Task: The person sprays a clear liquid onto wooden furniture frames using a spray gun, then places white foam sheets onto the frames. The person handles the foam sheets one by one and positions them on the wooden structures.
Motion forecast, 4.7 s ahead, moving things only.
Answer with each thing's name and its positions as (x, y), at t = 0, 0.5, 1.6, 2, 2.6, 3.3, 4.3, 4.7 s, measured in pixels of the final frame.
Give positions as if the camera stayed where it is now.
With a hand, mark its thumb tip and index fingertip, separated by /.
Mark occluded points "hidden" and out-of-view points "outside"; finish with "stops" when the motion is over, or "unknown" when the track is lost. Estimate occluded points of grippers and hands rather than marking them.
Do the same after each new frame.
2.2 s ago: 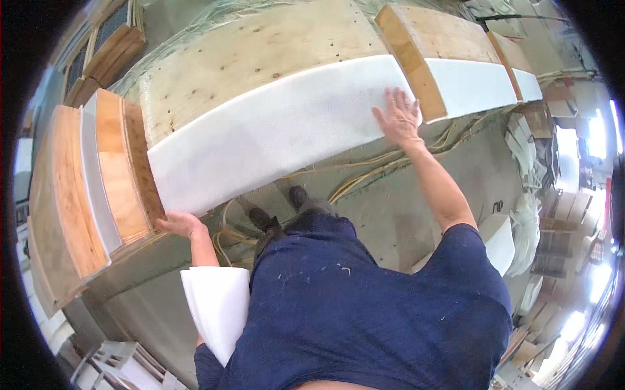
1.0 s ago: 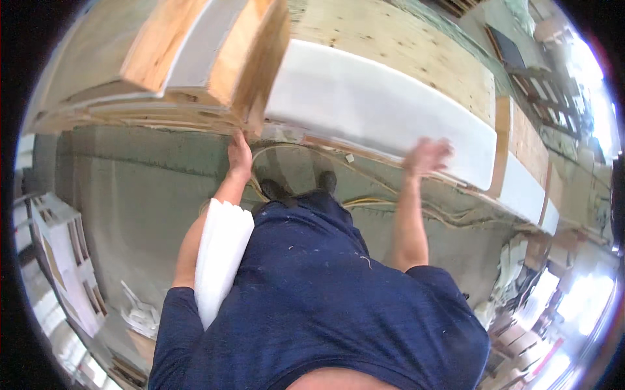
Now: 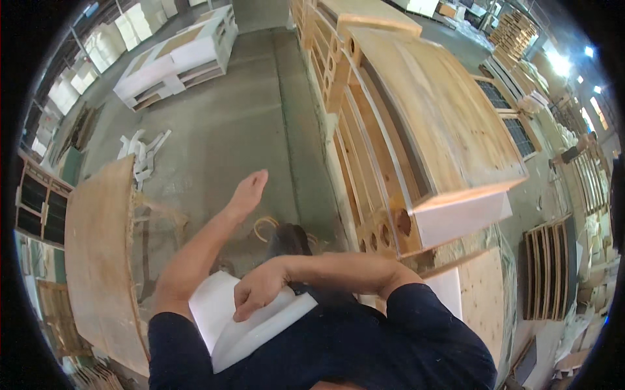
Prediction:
bundle of folded white foam sheets: (244, 327) (217, 151) (221, 84) (257, 58) (275, 60) (280, 60) (290, 53) (291, 55)
long white foam sheet: hidden (212, 149) outside (375, 13) (399, 38) (396, 48) (400, 69) (400, 70)
left hand: (268, 175)/(267, 175) (301, 71)/(316, 69) (256, 24)/(262, 27) (331, 10)/(338, 14) (366, 30)/(366, 37) (367, 37)/(366, 43) (378, 57)/(397, 56) (381, 66)/(402, 62)
right hand: (237, 321)/(261, 315) (241, 129)/(241, 142) outside outside/(486, 8) (466, 29)/(503, 49) (460, 43)/(488, 55) (457, 100)/(460, 120) (436, 103)/(441, 121)

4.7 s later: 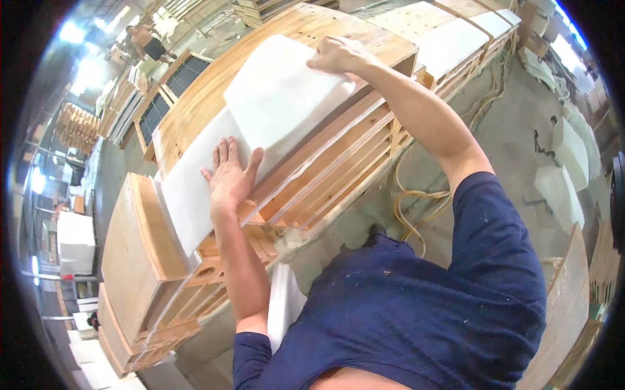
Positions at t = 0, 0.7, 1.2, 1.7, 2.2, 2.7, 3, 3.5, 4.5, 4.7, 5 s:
bundle of folded white foam sheets: (284, 304) (323, 269) (381, 214) (389, 209) (387, 204) (361, 220) (373, 210) (352, 220) (234, 334) (238, 331) (252, 316)
long white foam sheet: (256, 127) (310, 68) (402, 28) (426, 27) (401, 23) (364, 29) (362, 39) (354, 48) (253, 136) (259, 126) (294, 85)
left hand: (263, 150)/(228, 139) (327, 81)/(272, 57) (374, 69)/(379, 42) (374, 74)/(382, 55) (382, 74)/(381, 59) (340, 46)/(319, 42) (380, 73)/(349, 55) (373, 89)/(353, 62) (197, 239)/(183, 216) (198, 238)/(183, 218) (169, 215)/(161, 208)
right hand: (314, 62)/(324, 61) outside/(322, 18) (368, 11)/(369, 15) (379, 30)/(376, 28) (375, 34)/(374, 28) (329, 41)/(318, 33) (367, 63)/(355, 46) (367, 65)/(368, 43) (215, 204)/(219, 164) (255, 157)/(266, 121) (374, 40)/(386, 25)

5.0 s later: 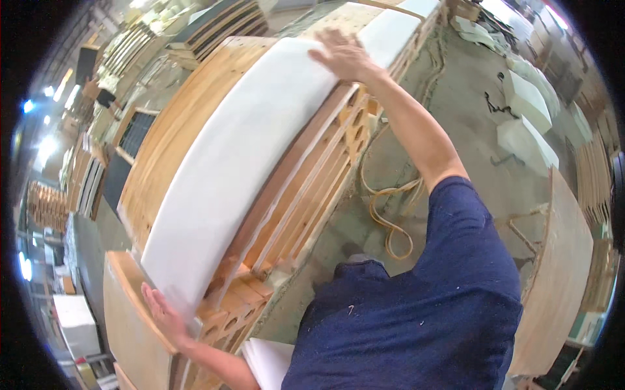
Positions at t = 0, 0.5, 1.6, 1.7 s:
bundle of folded white foam sheets: (269, 362) (269, 347) outside outside
long white foam sheet: (234, 156) (256, 123) (221, 267) (221, 267)
left hand: (159, 290)/(148, 283) (166, 279)/(154, 282) outside/(198, 383) outside/(205, 386)
right hand: (307, 61)/(316, 40) (226, 118)/(233, 88) outside outside

